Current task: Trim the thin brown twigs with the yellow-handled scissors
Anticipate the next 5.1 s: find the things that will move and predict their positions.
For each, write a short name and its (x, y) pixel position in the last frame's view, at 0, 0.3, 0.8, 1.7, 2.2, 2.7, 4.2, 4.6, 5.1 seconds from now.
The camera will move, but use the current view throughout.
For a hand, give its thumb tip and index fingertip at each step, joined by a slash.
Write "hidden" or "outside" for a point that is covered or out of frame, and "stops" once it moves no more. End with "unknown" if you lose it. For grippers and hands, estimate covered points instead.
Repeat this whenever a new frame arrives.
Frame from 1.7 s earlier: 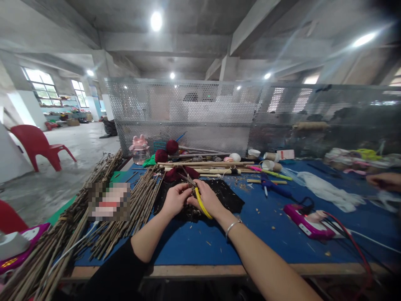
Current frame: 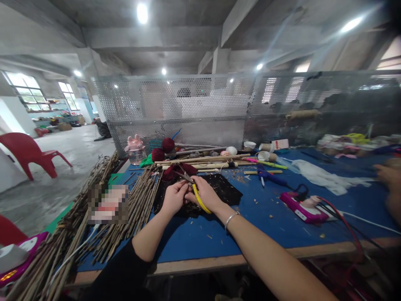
yellow-handled scissors: (194, 186) (193, 187) (194, 185) (193, 186) (193, 186) (194, 185) (293, 219) (258, 207) (242, 214)
short thin brown twig: (188, 184) (188, 184) (186, 181) (187, 182) (185, 181) (189, 183) (250, 220) (178, 173) (173, 176)
left hand: (190, 185)/(192, 188) (189, 184)/(192, 188) (188, 183)/(189, 182) (189, 185)/(192, 184) (189, 184)/(189, 183) (191, 185)/(190, 188) (241, 225)/(242, 228) (180, 179)/(179, 183) (177, 182)/(175, 185)
right hand: (186, 196)/(189, 181) (185, 194)/(188, 184) (187, 190)/(190, 185) (185, 196)/(189, 181) (185, 193)/(189, 185) (186, 192)/(190, 184) (290, 212)/(275, 207) (252, 214)/(251, 202) (250, 218)/(238, 209)

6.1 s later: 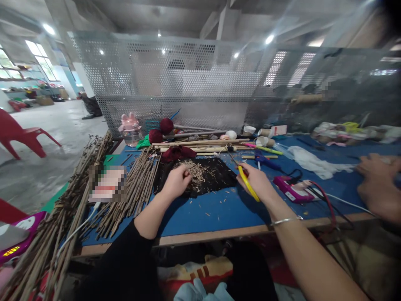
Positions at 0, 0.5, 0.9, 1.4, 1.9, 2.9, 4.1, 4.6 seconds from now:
yellow-handled scissors: (241, 171) (247, 193) (226, 192) (194, 164) (170, 160) (173, 161) (176, 163) (177, 163)
short thin brown twig: (189, 170) (222, 185) (196, 168) hidden hidden hidden hidden hidden
left hand: (188, 173)/(185, 176) (214, 190)/(215, 194) (199, 173)/(195, 177) (191, 161)/(199, 161) (174, 155)/(175, 161) (178, 158)/(178, 165) stops
right hand: (235, 177)/(232, 166) (248, 196)/(240, 182) (226, 195)/(226, 184) (189, 161)/(194, 153) (197, 180)/(193, 166) (221, 202)/(214, 193) (212, 184)/(213, 184) (213, 192)/(213, 195)

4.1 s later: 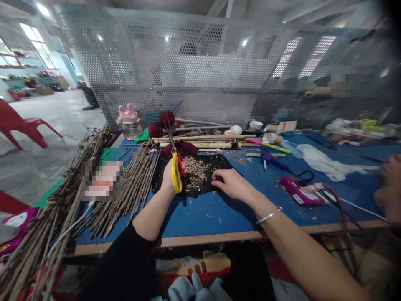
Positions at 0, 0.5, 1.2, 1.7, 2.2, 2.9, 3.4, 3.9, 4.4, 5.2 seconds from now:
yellow-handled scissors: (175, 161) (176, 160) (176, 160) (176, 160) (189, 166) (200, 165) (200, 165) (200, 166) (197, 168) (192, 175)
short thin brown twig: hidden hidden hidden hidden hidden (186, 152) (193, 161) (194, 163) (188, 163) (185, 171)
left hand: (178, 155)/(179, 160) (179, 154)/(180, 161) (178, 155)/(180, 160) (179, 154)/(180, 161) (187, 161)/(190, 167) (189, 156)/(191, 158) (198, 164)/(200, 161) (198, 166)/(201, 163) (190, 166)/(193, 166) (189, 172)/(190, 174)
right hand: (213, 183)/(214, 184) (213, 192)/(214, 195) (215, 192)/(213, 196) (204, 177)/(201, 180) (180, 172)/(179, 158) (193, 170)/(196, 156) (189, 177)/(195, 155) (191, 176)/(195, 157) (190, 175)/(193, 165) (184, 184)/(191, 167)

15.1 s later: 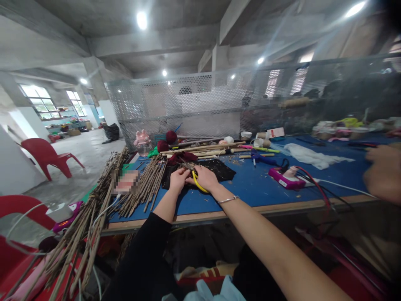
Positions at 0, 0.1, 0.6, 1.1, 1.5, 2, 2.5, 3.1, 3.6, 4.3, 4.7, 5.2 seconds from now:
right hand: (187, 180)/(194, 170) (187, 179)/(194, 170) (188, 179)/(195, 171) (189, 179)/(195, 169) (188, 178)/(195, 171) (188, 178)/(197, 174) (187, 178)/(195, 171) (188, 176)/(197, 175) (193, 179)/(196, 170) (194, 175)/(196, 172) stops

